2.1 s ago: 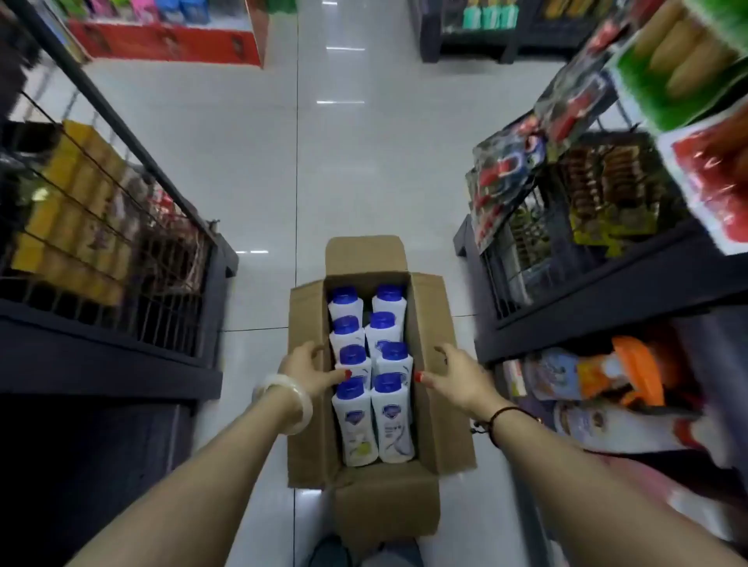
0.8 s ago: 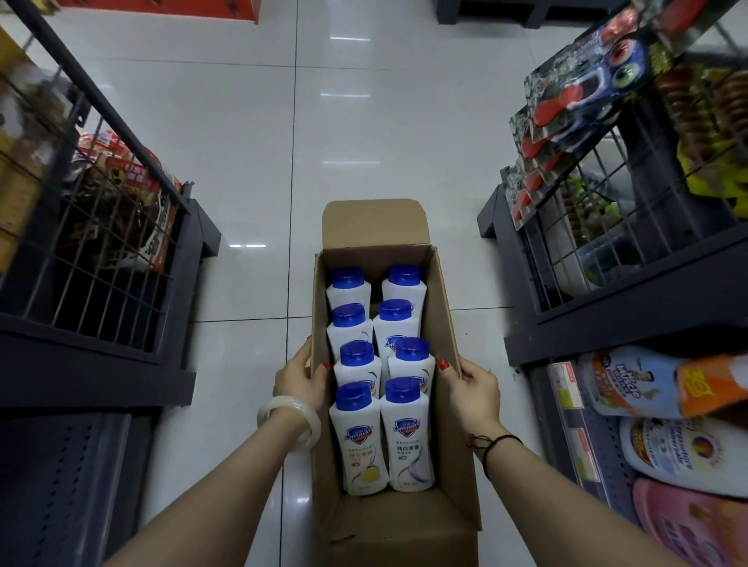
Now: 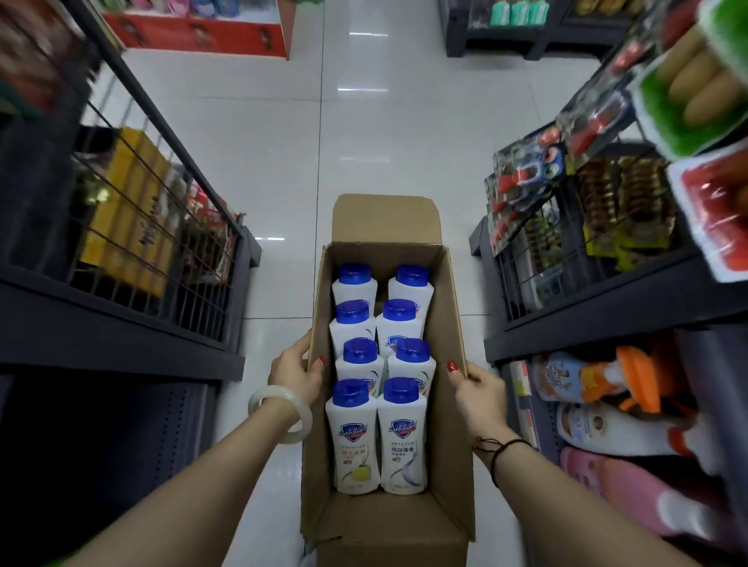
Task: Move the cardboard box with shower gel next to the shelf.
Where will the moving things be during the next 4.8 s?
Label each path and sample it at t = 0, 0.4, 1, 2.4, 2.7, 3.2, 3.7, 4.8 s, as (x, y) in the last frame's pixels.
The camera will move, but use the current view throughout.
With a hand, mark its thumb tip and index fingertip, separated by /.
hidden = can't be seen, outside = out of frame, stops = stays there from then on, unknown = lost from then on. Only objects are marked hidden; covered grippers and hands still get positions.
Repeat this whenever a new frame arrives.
open cardboard box: (386, 386) (412, 291) outside outside outside outside outside outside
white shower gel bottle with lemon label: (354, 438) (366, 374) (360, 19) outside outside outside outside outside
white shower gel bottle with blue swirl label: (402, 437) (442, 372) (449, 32) outside outside outside outside outside
white shower gel bottle with red aloe label: (360, 366) (371, 267) outside outside outside outside outside outside
white shower gel bottle with red aloe label: (411, 366) (450, 267) outside outside outside outside outside outside
left hand: (321, 355)/(324, 328) (311, 244)/(309, 216) outside outside outside outside outside outside
right hand: (451, 362)/(444, 366) (506, 258)/(505, 275) outside outside outside outside outside outside

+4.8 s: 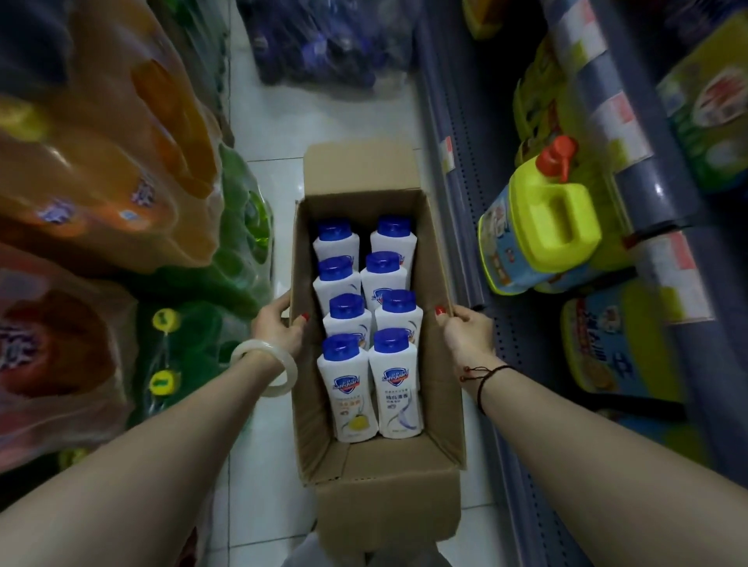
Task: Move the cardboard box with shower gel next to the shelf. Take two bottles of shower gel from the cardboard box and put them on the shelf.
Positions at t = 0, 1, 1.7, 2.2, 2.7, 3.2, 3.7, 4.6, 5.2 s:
open cardboard box: (374, 337) (350, 310) (350, 310) (350, 310) (350, 310) (350, 310) (350, 310) (350, 310) hidden
white shower gel bottle with lemon label: (348, 390) (343, 373) (343, 373) (346, 374) (345, 378) (345, 375) (317, 284) hidden hidden
white shower gel bottle with blue swirl label: (396, 385) (387, 370) (387, 370) (387, 370) (386, 374) (387, 369) (422, 275) hidden hidden
left hand: (305, 313)/(299, 291) (329, 300)/(308, 286) (359, 333)/(333, 313) (358, 340)/(340, 326) (359, 354)/(339, 331) (361, 354)/(341, 330) (369, 243)/(331, 200) unknown
right hand: (439, 309)/(438, 303) (407, 299)/(425, 283) (378, 333)/(389, 321) (382, 342)/(399, 324) (379, 348)/(392, 331) (385, 351)/(399, 334) (409, 243)/(448, 204) unknown

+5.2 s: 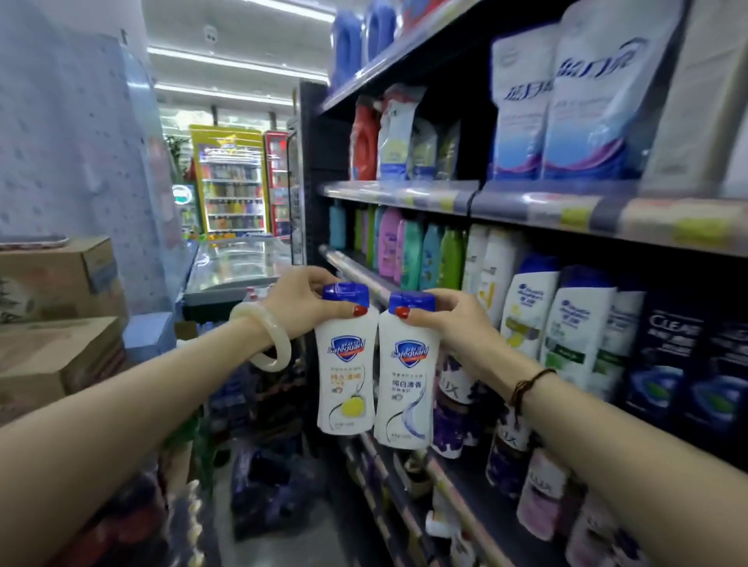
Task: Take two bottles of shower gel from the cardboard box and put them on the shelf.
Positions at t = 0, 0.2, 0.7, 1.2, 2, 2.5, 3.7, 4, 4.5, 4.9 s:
white shower gel bottle with lemon label: (346, 362) (375, 340) (637, 396) hidden hidden hidden hidden outside outside outside
white shower gel bottle with blue swirl label: (408, 372) (447, 358) outside hidden hidden hidden hidden hidden hidden hidden
left hand: (360, 310)/(350, 297) (397, 279)/(388, 264) (683, 295)/(680, 268) unknown
right hand: (397, 316)/(402, 305) (438, 288)/(443, 279) outside unknown

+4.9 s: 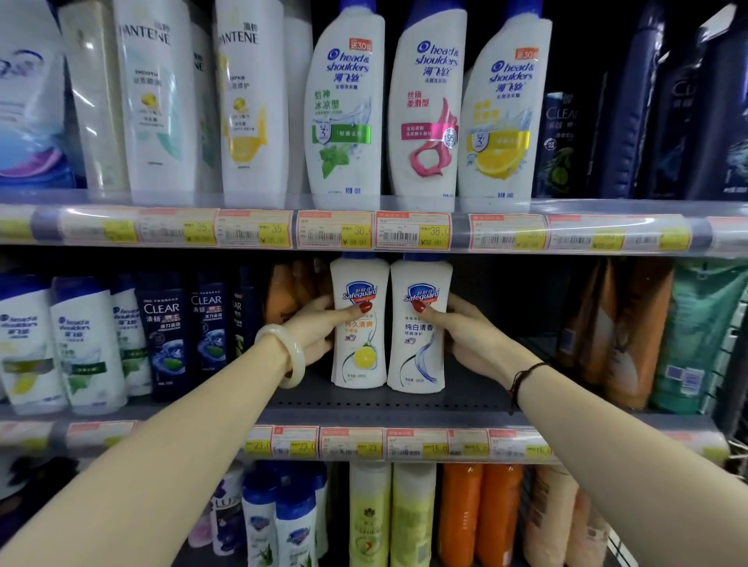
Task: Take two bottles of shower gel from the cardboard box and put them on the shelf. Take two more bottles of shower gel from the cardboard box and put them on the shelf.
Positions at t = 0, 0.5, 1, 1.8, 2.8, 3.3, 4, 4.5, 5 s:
left hand: (365, 312)/(365, 298) (345, 356)/(337, 338) (153, 413)/(155, 386) outside outside outside outside outside outside
right hand: (414, 309)/(413, 298) (426, 374)/(440, 377) (210, 400)/(215, 373) outside outside outside outside outside outside

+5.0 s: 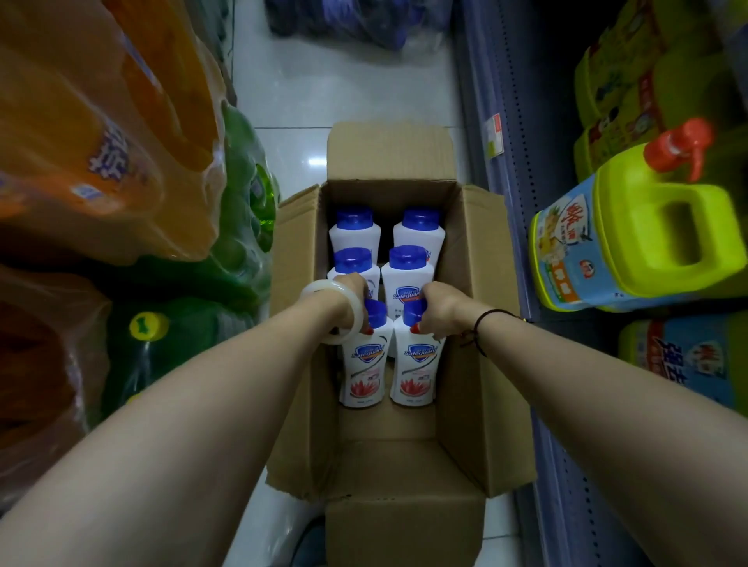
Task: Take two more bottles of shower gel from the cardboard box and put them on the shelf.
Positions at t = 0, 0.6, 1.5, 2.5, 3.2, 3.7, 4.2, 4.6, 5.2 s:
white shower gel bottle with red aloe label: (366, 357) (369, 337) hidden hidden hidden hidden hidden hidden hidden
left hand: (369, 331)/(363, 302) (376, 317)/(370, 279) unknown

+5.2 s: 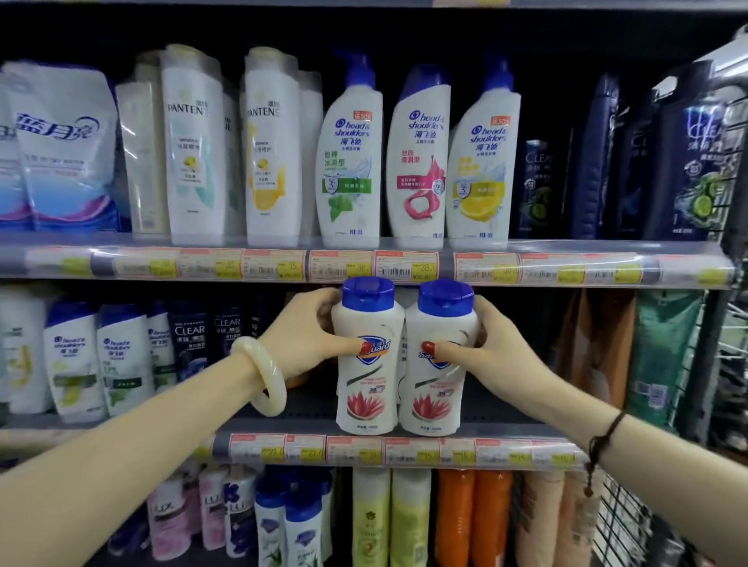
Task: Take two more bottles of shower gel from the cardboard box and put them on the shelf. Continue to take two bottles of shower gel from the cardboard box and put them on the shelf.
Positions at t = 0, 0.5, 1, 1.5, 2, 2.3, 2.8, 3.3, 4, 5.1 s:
white shower gel bottle with red aloe label: (368, 358) (369, 357) (365, 382) (366, 348) (365, 346) (363, 350) (363, 352) (363, 351) (363, 351) hidden
white shower gel bottle with red aloe label: (437, 359) (438, 357) (434, 386) (426, 348) (422, 352) (422, 353) (420, 353) (423, 353) (423, 353) hidden
left hand: (367, 348)/(369, 304) (373, 370)/(373, 339) (370, 375)/(371, 360) (370, 339)/(372, 327) (366, 338)/(370, 324) (364, 349)/(367, 331) (364, 353)/(364, 337) (344, 396)/(339, 373) (101, 457)/(111, 424) outside
right hand: (427, 345)/(439, 302) (422, 379)/(429, 343) (424, 390)/(421, 373) (415, 351)/(418, 329) (412, 362)/(416, 337) (413, 372)/(422, 339) (417, 369)/(422, 341) (423, 394)/(446, 399) (154, 443)/(168, 410) outside

